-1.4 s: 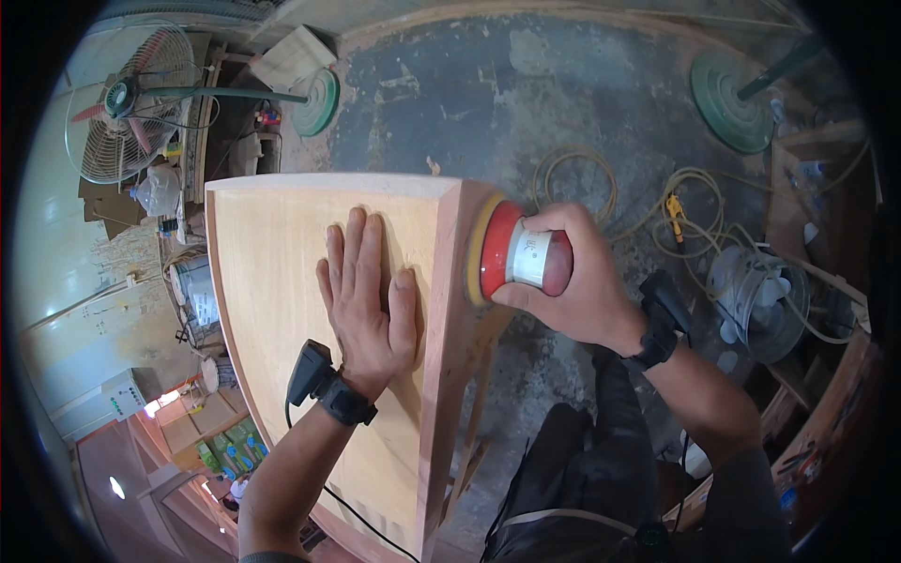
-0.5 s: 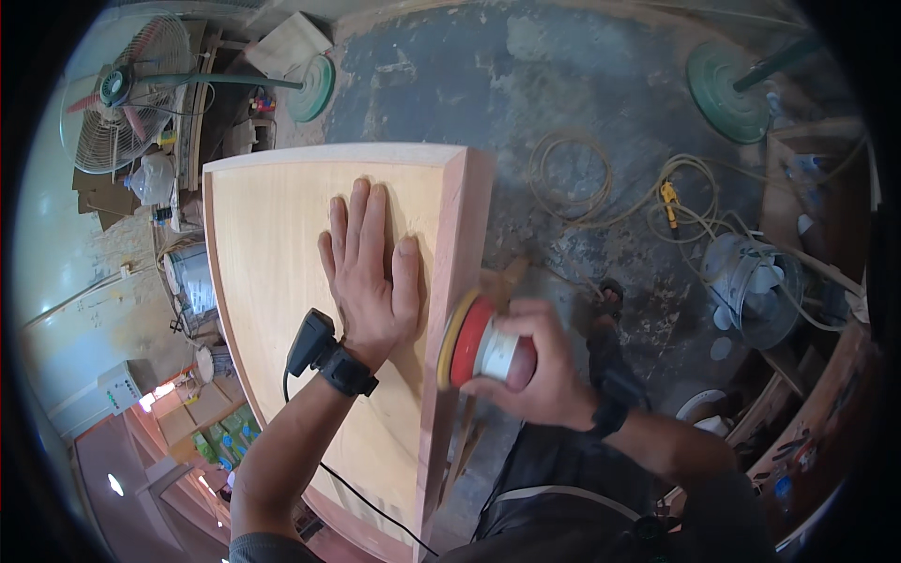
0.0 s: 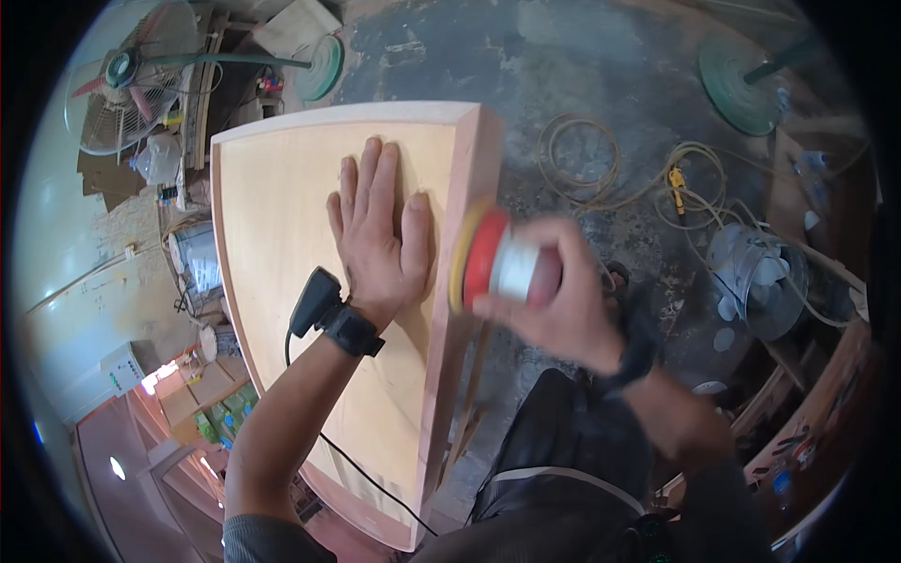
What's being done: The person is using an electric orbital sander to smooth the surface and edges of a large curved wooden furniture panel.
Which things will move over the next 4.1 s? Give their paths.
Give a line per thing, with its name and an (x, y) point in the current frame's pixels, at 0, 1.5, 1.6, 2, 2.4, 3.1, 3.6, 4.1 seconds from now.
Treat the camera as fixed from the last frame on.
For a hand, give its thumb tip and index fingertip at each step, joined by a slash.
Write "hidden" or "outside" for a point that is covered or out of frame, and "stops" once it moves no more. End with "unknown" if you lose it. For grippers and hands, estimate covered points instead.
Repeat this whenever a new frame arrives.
red and white orbital sander: (504, 263) (476, 397) (482, 376) (470, 425) (487, 371) (490, 379) (461, 453) (443, 503)
left hand: (418, 204)/(387, 150) (425, 178)/(395, 125) (426, 177)/(396, 123) (425, 175)/(404, 123) (412, 395)/(407, 362) (413, 445)/(402, 415) (408, 435)/(399, 409) (412, 431)/(405, 410)
right hand: (480, 308)/(523, 242) (455, 412)/(498, 385) (458, 387)/(504, 362) (450, 442)/(486, 416) (470, 390)/(510, 353) (472, 393)/(512, 369) (445, 459)/(473, 438) (432, 510)/(453, 494)

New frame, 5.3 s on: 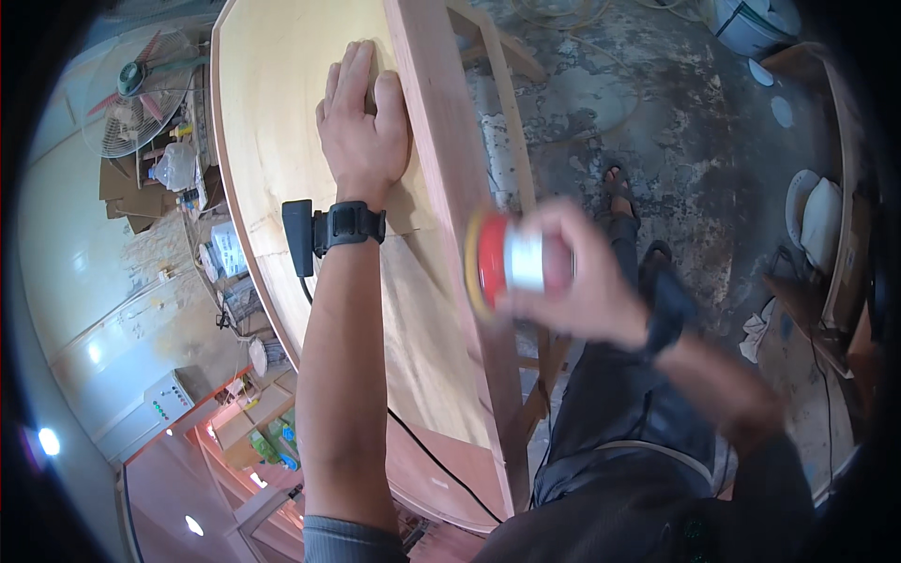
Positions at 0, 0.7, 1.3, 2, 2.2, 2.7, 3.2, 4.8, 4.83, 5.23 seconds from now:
red and white orbital sander: (517, 262) (524, 373) (526, 373) (521, 446) (522, 474) (530, 472) (530, 410) (535, 479) (537, 469) (534, 502)
left hand: (387, 78)/(371, 46) (388, 102)/(364, 69) (445, 381)/(409, 337) (442, 372)/(412, 332) (451, 392)/(425, 356) (463, 417)/(439, 385) (463, 410)/(441, 380) (463, 459)/(449, 438) stops
right hand: (504, 306)/(531, 235) (511, 408)/(535, 350) (517, 405)/(540, 361) (523, 471)/(530, 443) (521, 489)/(528, 466) (524, 492)/(535, 462) (524, 437)/(543, 397) (527, 495)/(544, 470) (527, 484)/(546, 456) (523, 512)/(539, 492)

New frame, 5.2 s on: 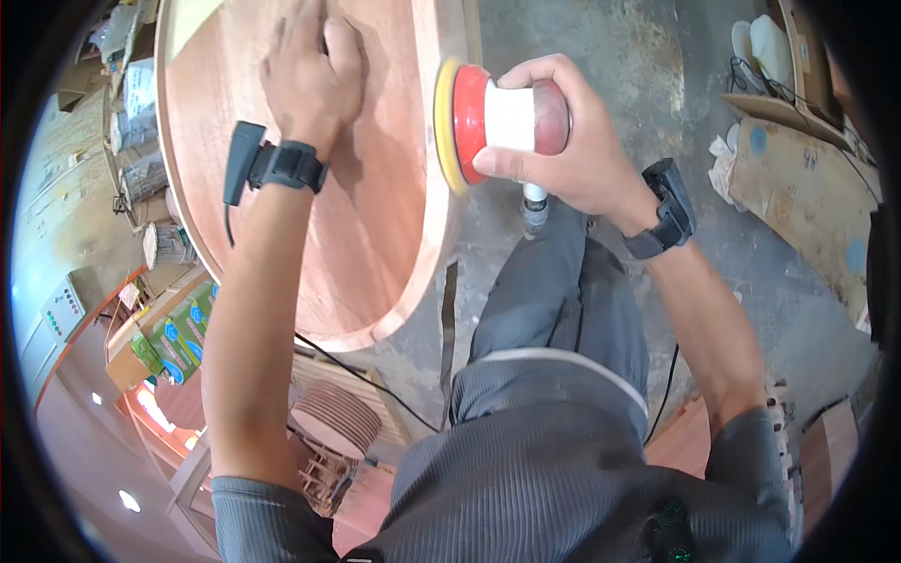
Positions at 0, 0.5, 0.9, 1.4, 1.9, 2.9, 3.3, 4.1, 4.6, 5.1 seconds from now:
red and white orbital sander: (500, 122) (501, 169) (492, 123) (482, 95) (488, 42) (501, 144) (512, 81) (519, 112) (512, 74) (516, 67)
left hand: (336, 19)/outside (337, 26)/outside (334, 33)/(316, 3) (326, 33)/(307, 6) unknown
right hand: (477, 171)/(506, 89) (477, 214)/(513, 138) (465, 148)/(513, 86) (460, 98)/(515, 62) (470, 36)/(519, 23) (488, 142)/(527, 117) (496, 64)/(526, 57) (513, 95)/(534, 88) (514, 54)/(533, 51) (512, 58)/(534, 48)

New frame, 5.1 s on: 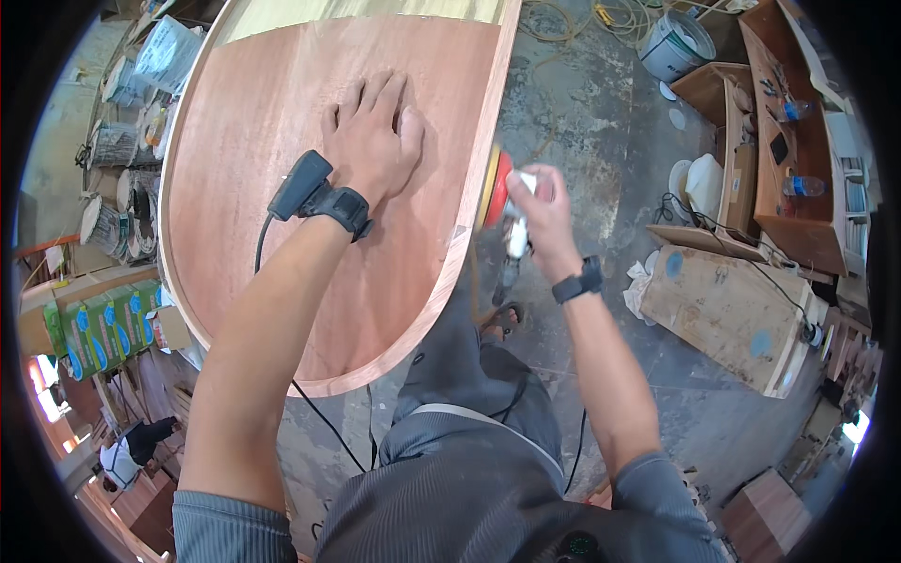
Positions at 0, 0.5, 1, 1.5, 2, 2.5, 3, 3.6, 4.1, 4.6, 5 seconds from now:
red and white orbital sander: (505, 190) (551, 251) (510, 228) (464, 212) (518, 186) (496, 148) (448, 100) (482, 57) (506, 29) (524, 11) outside
right hand: (507, 183)/(521, 177) (594, 245)/(557, 223) (524, 220)/(530, 204) (464, 227)/(455, 180) (514, 182)/(529, 169) (492, 156)/(524, 127) (455, 119)/(459, 92) (458, 62)/(443, 43) (506, 43)/(516, 18) (519, 11)/(539, 6) (496, 5)/outside

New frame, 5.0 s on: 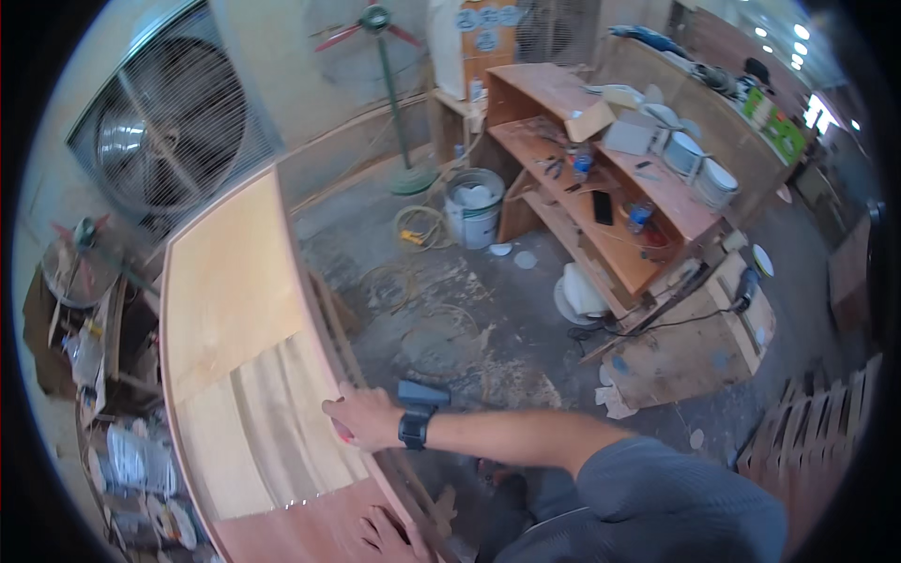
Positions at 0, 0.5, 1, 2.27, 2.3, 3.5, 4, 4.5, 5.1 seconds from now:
red and white orbital sander: (345, 426) hidden hidden hidden hidden (273, 260) hidden hidden (274, 199)
left hand: (412, 528)/(374, 513) (383, 494)/(355, 474) (360, 461)/(336, 442) unknown
right hand: (351, 436)/(338, 414) (335, 397)/(319, 385) (300, 365)/(288, 350) (280, 324)/(275, 321) (279, 319)/(274, 315) (276, 258)/(272, 248) (257, 240)/(259, 237) (260, 220)/(258, 215) (280, 207)/(272, 196)

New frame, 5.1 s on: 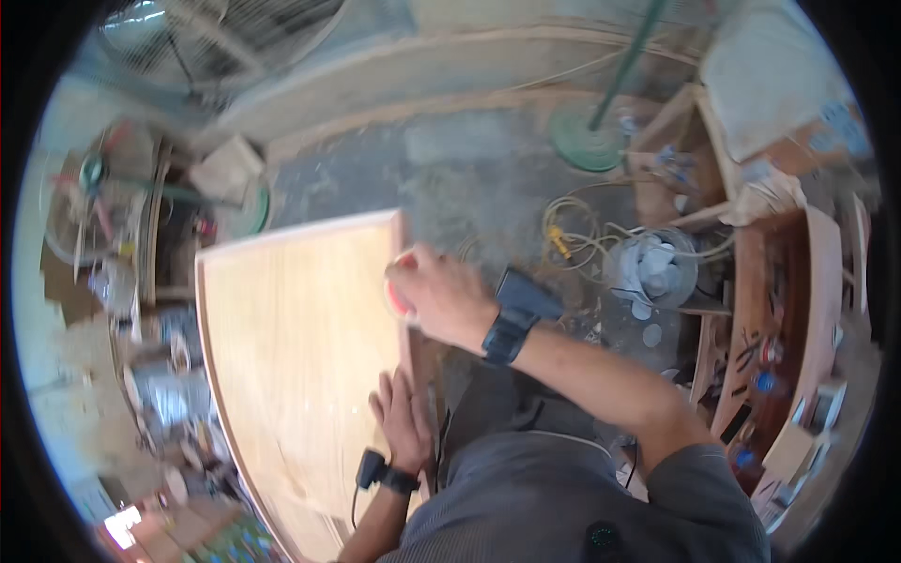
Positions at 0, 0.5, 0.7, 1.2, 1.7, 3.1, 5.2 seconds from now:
red and white orbital sander: (403, 286) (418, 250) (392, 247) (411, 246) (396, 274) (392, 433) (385, 246)
left hand: (417, 401)/(400, 373) (418, 368)/(401, 339) (412, 341)/(394, 312) (422, 329)/(401, 299) (441, 428)/(409, 414) outside (454, 531)/(419, 532)
right hand: (413, 313)/(400, 279) (419, 268)/(424, 235) (403, 260)/(386, 227) (416, 255)/(404, 213) (389, 280)/(371, 259) (399, 456)/(412, 432) (364, 268)/(350, 232)

